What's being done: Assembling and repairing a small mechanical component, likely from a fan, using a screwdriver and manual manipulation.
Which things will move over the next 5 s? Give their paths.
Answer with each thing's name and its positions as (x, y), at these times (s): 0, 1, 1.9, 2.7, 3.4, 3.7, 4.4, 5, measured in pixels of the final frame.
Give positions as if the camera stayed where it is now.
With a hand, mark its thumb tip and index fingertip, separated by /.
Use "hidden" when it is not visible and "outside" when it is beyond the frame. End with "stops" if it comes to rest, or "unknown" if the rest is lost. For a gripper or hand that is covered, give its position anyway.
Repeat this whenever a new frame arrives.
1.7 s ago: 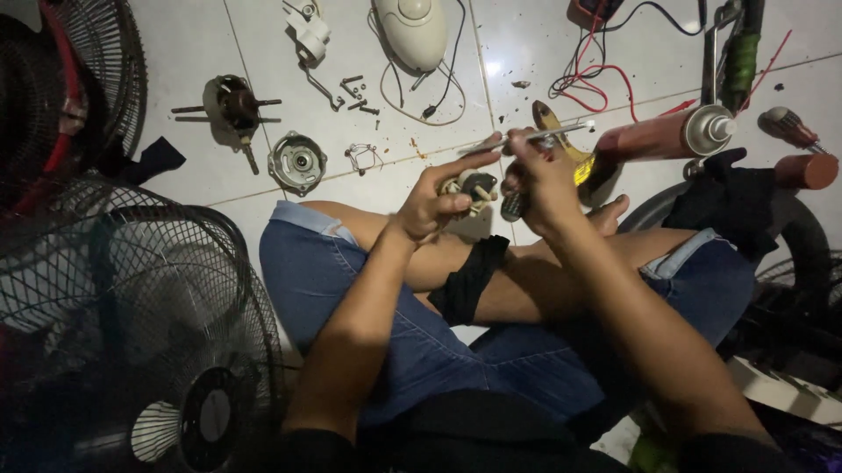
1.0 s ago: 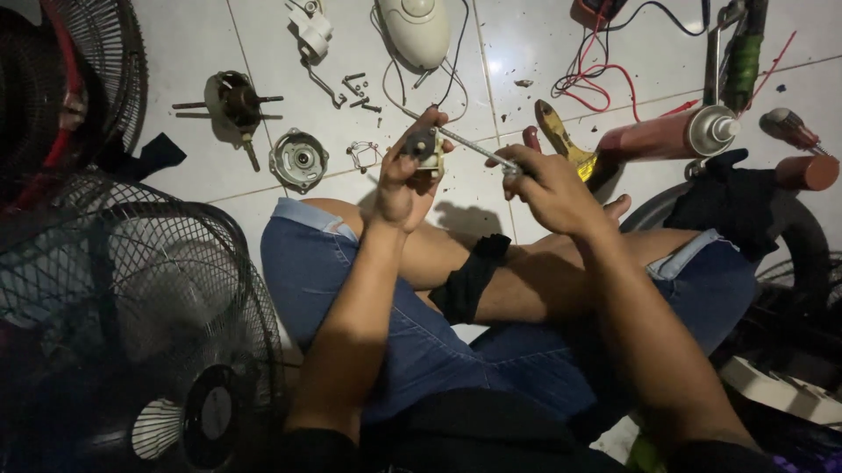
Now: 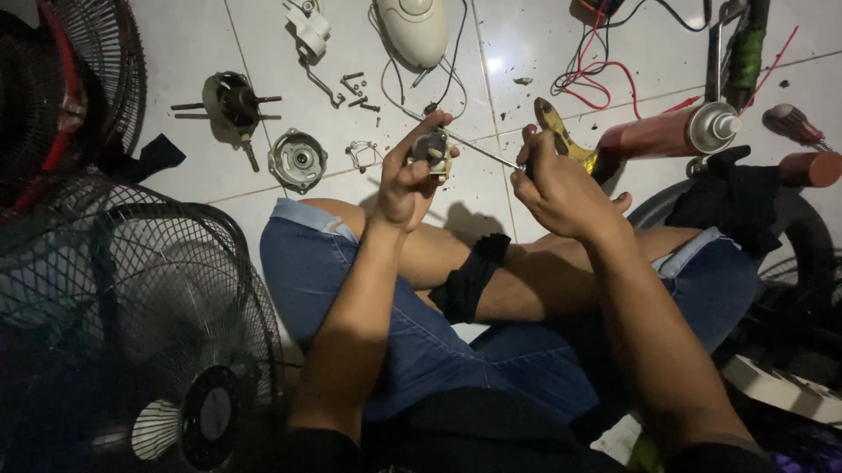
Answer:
small cream plastic fan gearbox: (432, 152) (476, 183) (451, 161) (469, 165) (480, 171) (480, 171) (474, 166) (461, 154)
red screwdriver with dotted grip: (526, 172) (521, 181) (535, 161) (642, 142) (569, 166) (567, 167) (566, 161) (560, 147)
left hand: (424, 163)/(438, 112) (480, 204)/(498, 152) (441, 162)/(470, 121) (452, 168)/(471, 138) (466, 165)/(486, 144) (465, 164)/(485, 142) (471, 163)/(480, 138) (461, 177)/(471, 131)
right hand: (518, 176)/(529, 157) (508, 181)/(520, 151) (546, 184)/(551, 130) (637, 156)/(617, 143) (528, 177)/(543, 154) (522, 179)/(540, 154) (553, 159)/(575, 120) (595, 149)/(615, 129)

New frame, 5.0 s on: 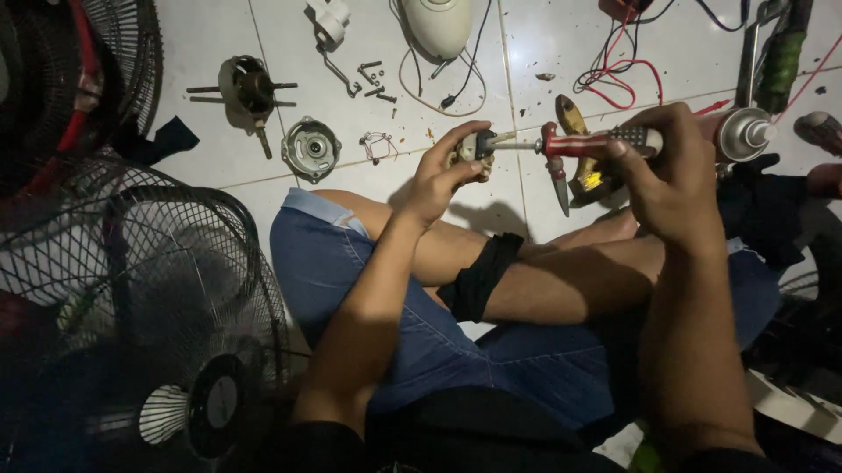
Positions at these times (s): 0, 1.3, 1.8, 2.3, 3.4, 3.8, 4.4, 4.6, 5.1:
small cream plastic fan gearbox: (476, 148) (479, 155) (476, 164) (477, 173) (481, 172) (480, 179) (488, 188) stops
red screwdriver with dotted grip: (579, 145) (574, 165) (578, 165) (577, 172) (585, 192) (596, 215) (605, 213) (602, 225) (601, 215)
left hand: (475, 171)/(488, 125) (482, 171)/(493, 131) (472, 179)/(485, 137) (477, 180)/(486, 144) (487, 187)/(494, 147) (499, 201)/(503, 156) (495, 212)/(512, 164) stops
right hand: (615, 147)/(637, 128) (604, 172)/(610, 141) (607, 168)/(621, 137) (609, 173)/(612, 148) (614, 195)/(614, 168) (613, 245)/(628, 199) (644, 222)/(659, 198) (630, 247)/(653, 213) (651, 213)/(655, 195)

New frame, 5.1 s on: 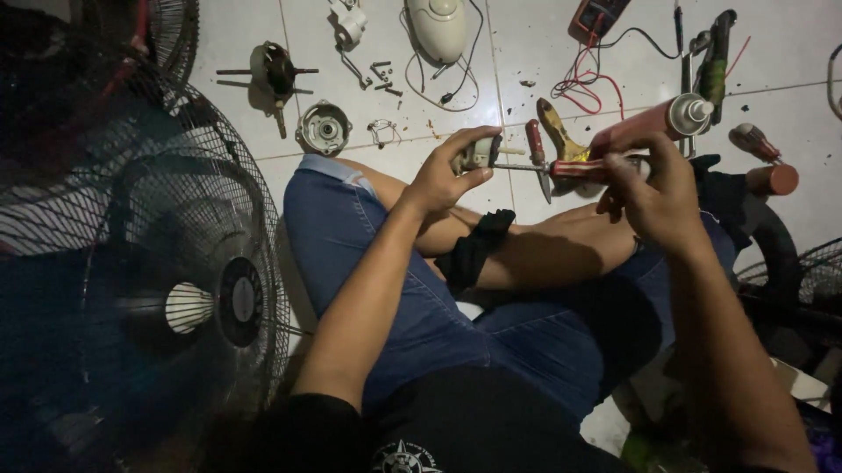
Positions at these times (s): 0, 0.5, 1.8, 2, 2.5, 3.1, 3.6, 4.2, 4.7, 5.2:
small cream plastic fan gearbox: (480, 154) (478, 155) (471, 154) (465, 147) (469, 153) (472, 163) (468, 166) (470, 157) stops
red screwdriver with dotted grip: (575, 169) (573, 170) (558, 173) (576, 164) (566, 164) (562, 174) (566, 179) (562, 180) (562, 182) (551, 182)
left hand: (486, 176)/(498, 133) (489, 179)/(496, 135) (485, 181)/(490, 135) (479, 171)/(481, 130) (470, 165)/(484, 132) (477, 173)/(486, 146) (477, 185)/(479, 149) (464, 181)/(477, 145) (478, 180)/(486, 145) (475, 174)/(485, 139)
right hand: (613, 161)/(614, 149) (609, 161)/(604, 149) (577, 179)/(586, 156) (604, 174)/(618, 151) (577, 178)/(595, 152) (577, 190)/(575, 169) (568, 186)/(585, 171) (581, 182)/(586, 176) (583, 183)/(589, 177) (567, 219)/(574, 183)

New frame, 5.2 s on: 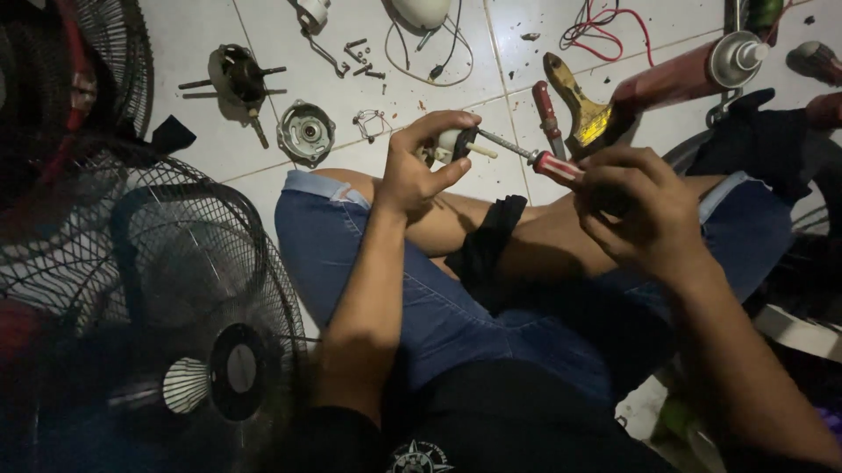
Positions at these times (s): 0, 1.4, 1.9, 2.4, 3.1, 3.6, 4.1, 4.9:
small cream plastic fan gearbox: (455, 145) (461, 149) (458, 149) (457, 150) (454, 156) (444, 135) (460, 145) (470, 137)
red screwdriver with dotted grip: (558, 169) (571, 162) (567, 163) (559, 166) (557, 169) (534, 143) (501, 177) (501, 158)
black cleaning rag: (487, 242) (487, 242) (487, 242) (487, 242) (487, 242) (487, 242) (487, 242) (534, 121)
left hand: (464, 168)/(471, 126) (470, 175)/(480, 132) (466, 175)/(476, 132) (468, 174)/(477, 134) (474, 174)/(473, 139) (421, 123)/(448, 100) (432, 137)/(459, 111) (446, 126)/(471, 106)
right hand: (579, 211)/(585, 172) (604, 190)/(626, 138) (610, 177)/(611, 155) (586, 177)/(595, 159) (570, 178)/(567, 166) (536, 163)/(527, 137) (530, 192)/(527, 170) (534, 127)/(513, 117)

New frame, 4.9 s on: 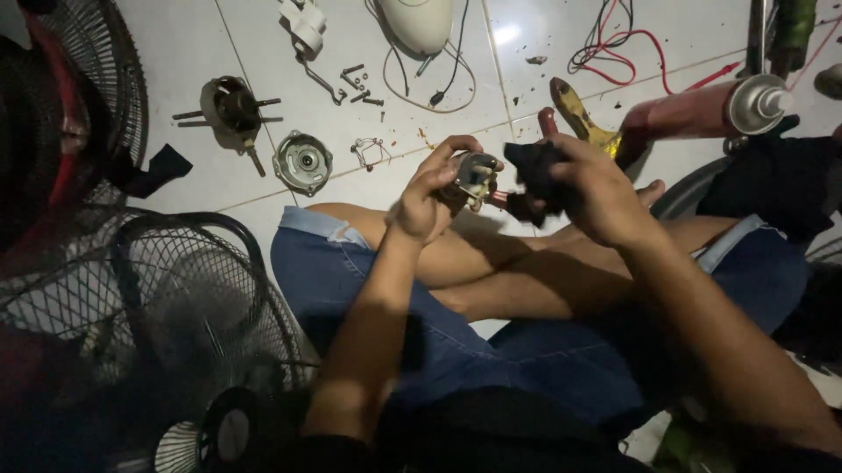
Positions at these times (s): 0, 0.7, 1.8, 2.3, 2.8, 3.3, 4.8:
small cream plastic fan gearbox: (474, 179) (475, 170) (476, 209) (476, 195) (470, 160) (483, 173) (470, 164)
black cleaning rag: (542, 176) (493, 162) (487, 190) (498, 172) (510, 147) (497, 161) (472, 177)
left hand: (447, 169)/(475, 144) (466, 155)/(478, 150) (476, 170)/(497, 187) (476, 155)/(493, 178) (446, 148)/(464, 128) (489, 167)/(493, 133) (448, 140)/(465, 118)
right hand: (542, 175)/(520, 159) (496, 170)/(493, 159) (506, 204)/(482, 192) (506, 176)/(486, 175) (518, 161)/(525, 141) (497, 165)/(513, 156) (480, 191)/(475, 171)

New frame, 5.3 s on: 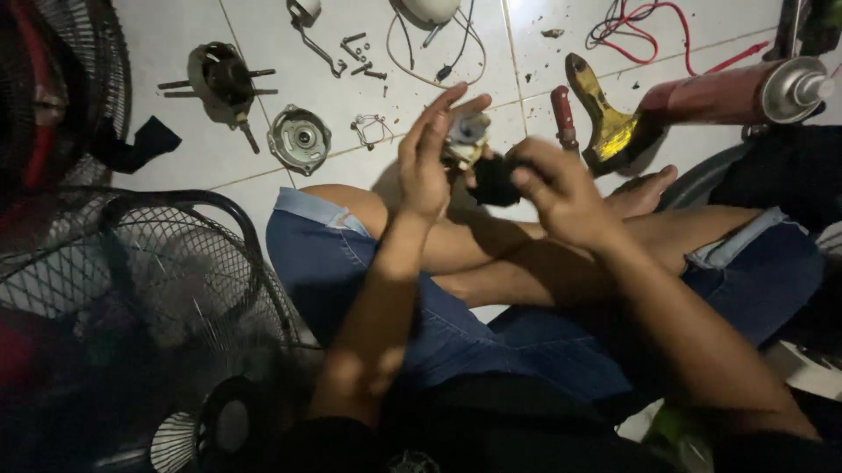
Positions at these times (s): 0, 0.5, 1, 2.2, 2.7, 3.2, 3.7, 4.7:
small cream plastic fan gearbox: (466, 139) (480, 145) (483, 155) (493, 185) (526, 188) (558, 168) (538, 192) (471, 200)
black cleaning rag: (495, 181) (526, 123) (526, 126) (538, 170) (538, 194) (582, 197) (504, 263) (473, 248)
left hand: (438, 112)/(461, 85) (448, 121)/(479, 89) (448, 122)/(498, 114) (464, 169)/(514, 162) (501, 176)/(533, 143) (579, 229)/(590, 206) (532, 272)/(459, 207) (517, 256)/(465, 191)
right hand: (518, 175)/(511, 181) (552, 154)/(553, 141) (505, 174)/(482, 163) (491, 226)/(486, 217) (536, 179)/(527, 153) (602, 172)/(561, 148) (597, 186)/(575, 164) (533, 208)/(537, 199)

